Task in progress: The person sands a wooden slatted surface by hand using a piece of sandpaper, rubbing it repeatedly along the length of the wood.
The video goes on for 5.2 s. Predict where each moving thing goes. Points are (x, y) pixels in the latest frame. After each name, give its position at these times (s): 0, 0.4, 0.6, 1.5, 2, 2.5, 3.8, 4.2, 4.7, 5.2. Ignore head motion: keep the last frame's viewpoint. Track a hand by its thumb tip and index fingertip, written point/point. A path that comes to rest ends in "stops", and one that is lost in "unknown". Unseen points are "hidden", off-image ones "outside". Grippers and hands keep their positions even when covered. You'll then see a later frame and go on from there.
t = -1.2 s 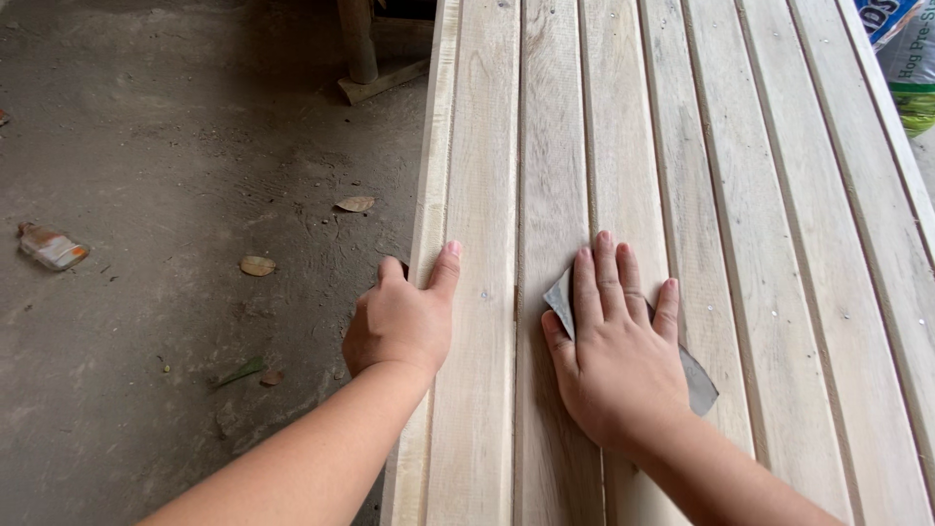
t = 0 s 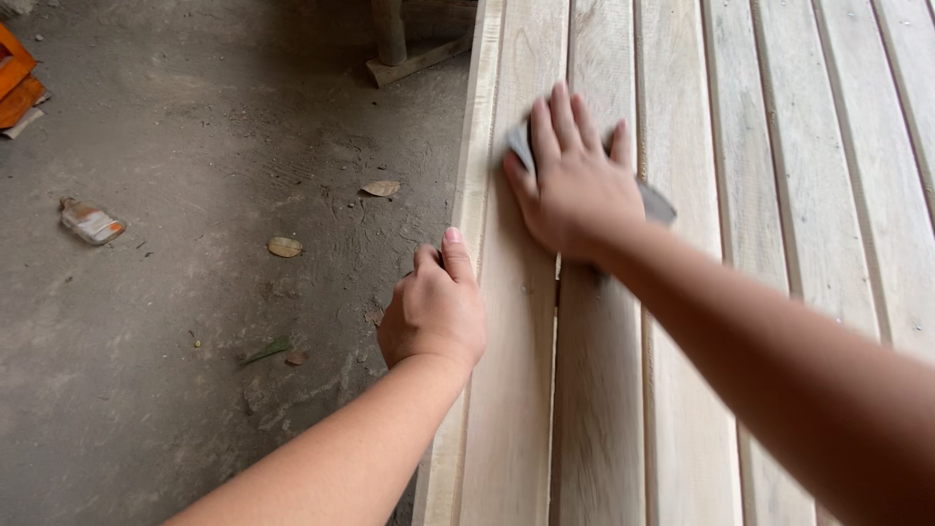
gray piece of sandpaper: (587, 178) (577, 94) (566, 130) (558, 123) (558, 80) (565, 34) (614, 74) (658, 184) (613, 223) (644, 394)
left hand: (451, 233)/(450, 271) (479, 238)/(446, 276) (479, 234)/(448, 270) (489, 228)/(455, 177) (491, 109)/(459, 72) outside/(467, 10) outside outside outside outside
right hand: (506, 157)/(542, 98) (508, 68)/(527, 29) (493, 106)/(505, 72) (488, 101)/(508, 44) (495, 56)/(522, 4) (507, 14)/outside (569, 35)/outside (655, 113)/(726, 123) (607, 154)/(677, 163) (663, 315)/(738, 362)

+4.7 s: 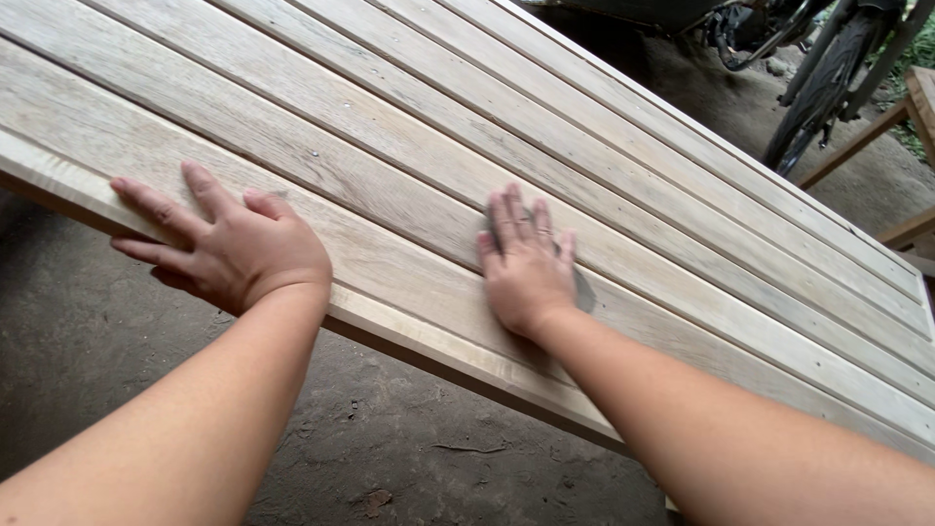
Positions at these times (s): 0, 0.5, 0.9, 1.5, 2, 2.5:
gray piece of sandpaper: (539, 262) (640, 295) (639, 298) (660, 311) (666, 321) (782, 370)
left hand: (241, 188)/(175, 159) (270, 191)/(210, 143) (477, 244)/(444, 190) (549, 272)/(527, 210) stops
right hand: (481, 237)/(499, 192) (599, 259)/(629, 232) (600, 260)/(627, 232) (619, 277)/(638, 242) (623, 286)/(647, 253) (740, 325)/(762, 299)

